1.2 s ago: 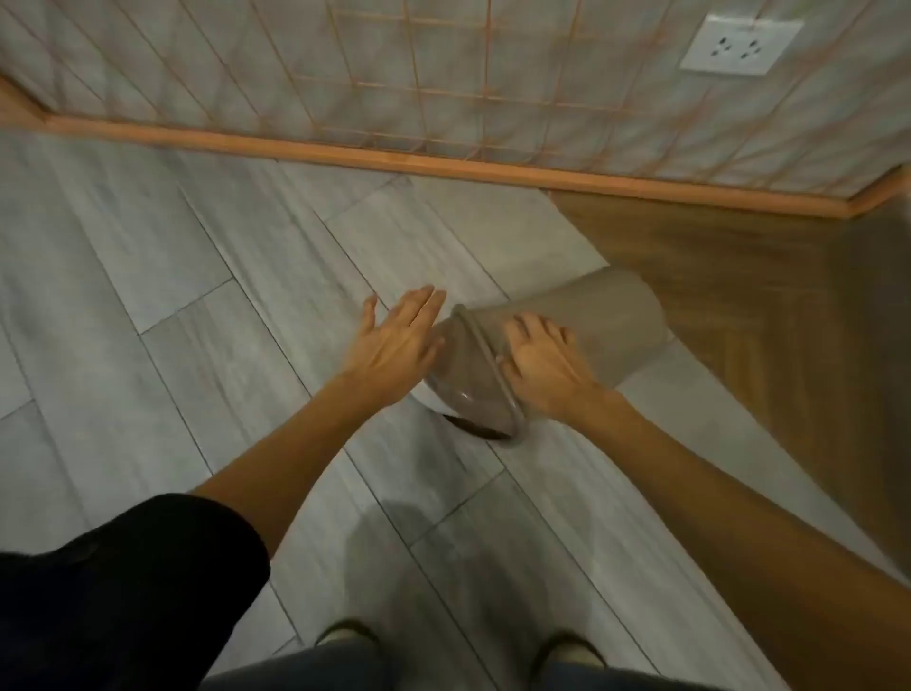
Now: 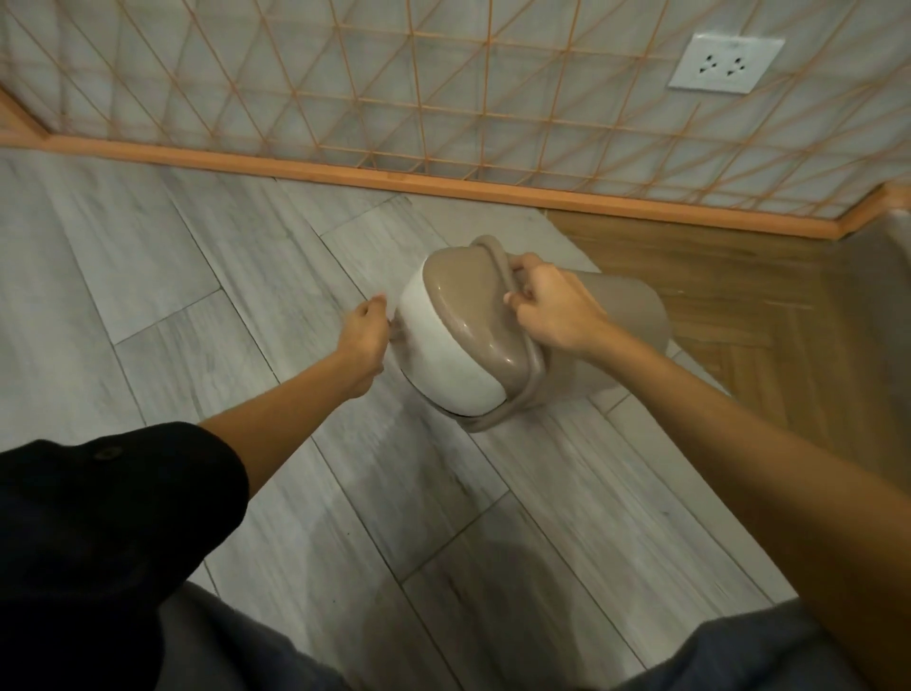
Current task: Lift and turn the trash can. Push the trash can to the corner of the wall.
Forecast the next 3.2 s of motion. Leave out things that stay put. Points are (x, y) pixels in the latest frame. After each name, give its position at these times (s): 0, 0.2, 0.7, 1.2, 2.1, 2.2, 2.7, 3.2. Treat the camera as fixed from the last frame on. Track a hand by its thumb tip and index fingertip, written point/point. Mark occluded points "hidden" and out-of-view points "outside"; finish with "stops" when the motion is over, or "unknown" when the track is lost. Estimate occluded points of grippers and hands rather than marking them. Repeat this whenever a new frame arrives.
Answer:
brown trash can with white swing lid: (512, 333) (497, 308) (524, 285) (526, 275) (542, 287) (541, 285) (519, 216) (504, 160)
left hand: (377, 295)/(383, 306) (382, 291)/(400, 332) (422, 263)/(448, 304) (455, 224)/(444, 263) (529, 346)/(443, 248) (526, 361)/(458, 257) (487, 260)/(451, 182) (476, 181)/(448, 136)
right hand: (510, 292)/(508, 271) (528, 257)/(525, 232) (598, 242)/(584, 224) (623, 265)/(606, 246) (554, 360)/(655, 278) (555, 365)/(648, 281) (541, 273)/(592, 198) (514, 196)/(556, 152)

